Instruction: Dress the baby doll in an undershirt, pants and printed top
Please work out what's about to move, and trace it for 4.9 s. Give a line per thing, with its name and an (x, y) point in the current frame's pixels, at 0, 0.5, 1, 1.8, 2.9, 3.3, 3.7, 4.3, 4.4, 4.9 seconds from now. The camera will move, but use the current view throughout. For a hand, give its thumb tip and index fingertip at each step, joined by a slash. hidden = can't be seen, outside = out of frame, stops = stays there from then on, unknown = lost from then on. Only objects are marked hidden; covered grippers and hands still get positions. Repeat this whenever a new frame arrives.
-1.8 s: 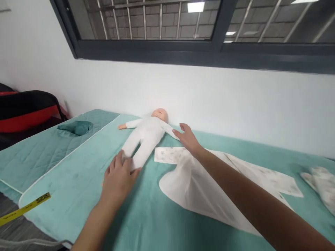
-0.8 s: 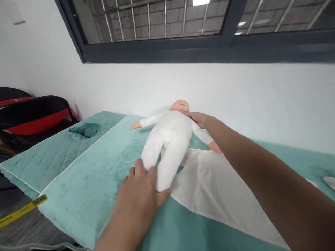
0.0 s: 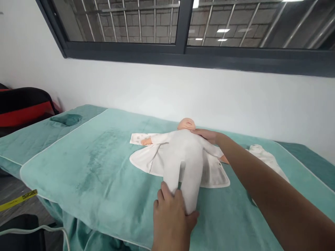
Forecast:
baby doll: (185, 151) (183, 154) (186, 162) (185, 160) (186, 158) (183, 155) (180, 158) stops
white printed baby top: (181, 159) (181, 159) (179, 160) (176, 155) (181, 157) (181, 156) (183, 151) (184, 152) (187, 153) (182, 153)
left hand: (191, 214)/(179, 202) (179, 204)/(176, 185) (163, 157)/(167, 149) (148, 136)/(147, 138) (154, 139)/(154, 140) (162, 135)/(164, 133) (185, 136)/(191, 136) (172, 163)/(168, 154) (171, 166)/(168, 158) (185, 168)/(184, 171)
right hand: (190, 133)/(185, 135) (188, 128)/(195, 122) (150, 145)/(153, 141) (156, 140)/(160, 141) (202, 139)/(205, 153) (197, 140)/(199, 145) (191, 141)/(193, 144) (210, 146)/(209, 147) (217, 147)/(216, 150) (224, 154)/(223, 154)

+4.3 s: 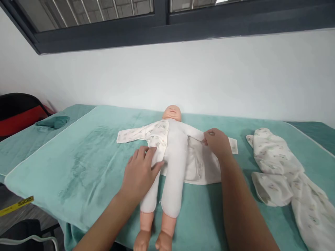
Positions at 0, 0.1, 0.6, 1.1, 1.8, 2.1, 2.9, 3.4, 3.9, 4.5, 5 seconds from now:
baby doll: (169, 152) (170, 153) (171, 154) (170, 149) (159, 154) (160, 148) (167, 152) (165, 154) (165, 154) (164, 154) (173, 136)
white printed baby top: (173, 146) (175, 148) (173, 147) (177, 149) (179, 152) (183, 150) (176, 146) (171, 147) (170, 145) (167, 143) (175, 125)
left hand: (160, 161)/(155, 150) (158, 164)/(155, 155) (172, 166)/(172, 170) (208, 137)/(216, 132) (188, 131)/(193, 133) (201, 135)/(197, 130) (179, 123)/(183, 122) (164, 125)/(163, 123) (163, 127)/(161, 130) (151, 142)/(153, 144) (167, 129)/(164, 125)
right hand: (206, 136)/(205, 137) (214, 137)/(214, 139) (224, 143)/(223, 144) (229, 126)/(216, 134) (213, 136)/(218, 142) (227, 128)/(220, 136) (188, 159)/(181, 138) (189, 145)/(185, 151) (196, 144)/(197, 152) (180, 145)/(186, 154) unknown

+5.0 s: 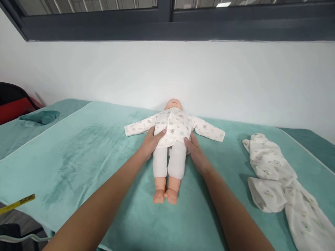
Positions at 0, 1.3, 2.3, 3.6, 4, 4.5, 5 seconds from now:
white printed baby pants: (280, 180) (194, 206) hidden hidden hidden hidden hidden
left hand: (166, 131)/(162, 126) (181, 174)/(182, 151) (135, 147)/(153, 146) unknown

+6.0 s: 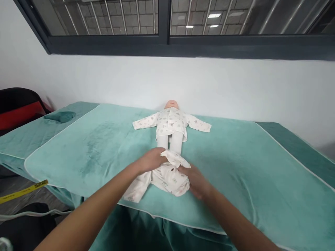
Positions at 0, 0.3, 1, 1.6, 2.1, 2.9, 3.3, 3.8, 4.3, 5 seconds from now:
white printed baby pants: (165, 176) (168, 173) (169, 165) (170, 153) (167, 151) (165, 147) (167, 151) (167, 151) (169, 152) (171, 150)
left hand: (171, 157)/(171, 161) (169, 157)/(170, 160) (175, 158)/(177, 152) (174, 140)/(174, 138) (164, 131)/(163, 138) (163, 134)/(163, 135) (165, 137)/(166, 136) (163, 133)/(164, 139) (161, 134)/(166, 136) (161, 137)/(167, 137)
right hand: (175, 165)/(169, 162) (178, 165)/(176, 165) (184, 156)/(184, 151) (189, 146)/(187, 144) (188, 146)/(185, 144) (170, 133)/(173, 134) (169, 132)/(170, 133) (167, 140)/(164, 139) (164, 146)/(160, 144) (167, 145)/(162, 141)

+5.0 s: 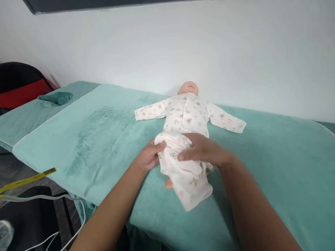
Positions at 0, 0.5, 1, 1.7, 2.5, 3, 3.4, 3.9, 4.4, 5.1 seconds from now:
white printed baby pants: (182, 167) (183, 159) (182, 161) (182, 173) (172, 183) (174, 182) (177, 174) (175, 171) (176, 165) (181, 166)
right hand: (177, 160)/(170, 148) (180, 138)/(177, 137) (179, 156)/(174, 151) (177, 169)/(173, 157) (171, 171)/(182, 170) (172, 167)/(181, 166) (174, 174)/(170, 165) (175, 176)/(171, 168) (178, 159)/(182, 157) (191, 133)/(190, 127)

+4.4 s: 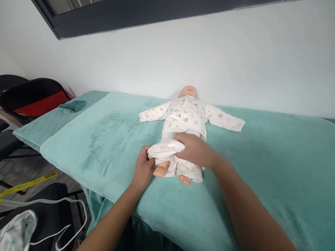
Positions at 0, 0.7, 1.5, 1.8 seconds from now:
white printed baby top: (186, 116) (186, 114) (192, 120) (190, 120)
left hand: (157, 159)/(157, 151) (178, 136)/(178, 125) (155, 133)/(153, 131) (165, 144)/(162, 145)
right hand: (175, 153)/(179, 151) (189, 131)/(188, 126) (236, 130)/(233, 128) (196, 150)/(199, 153)

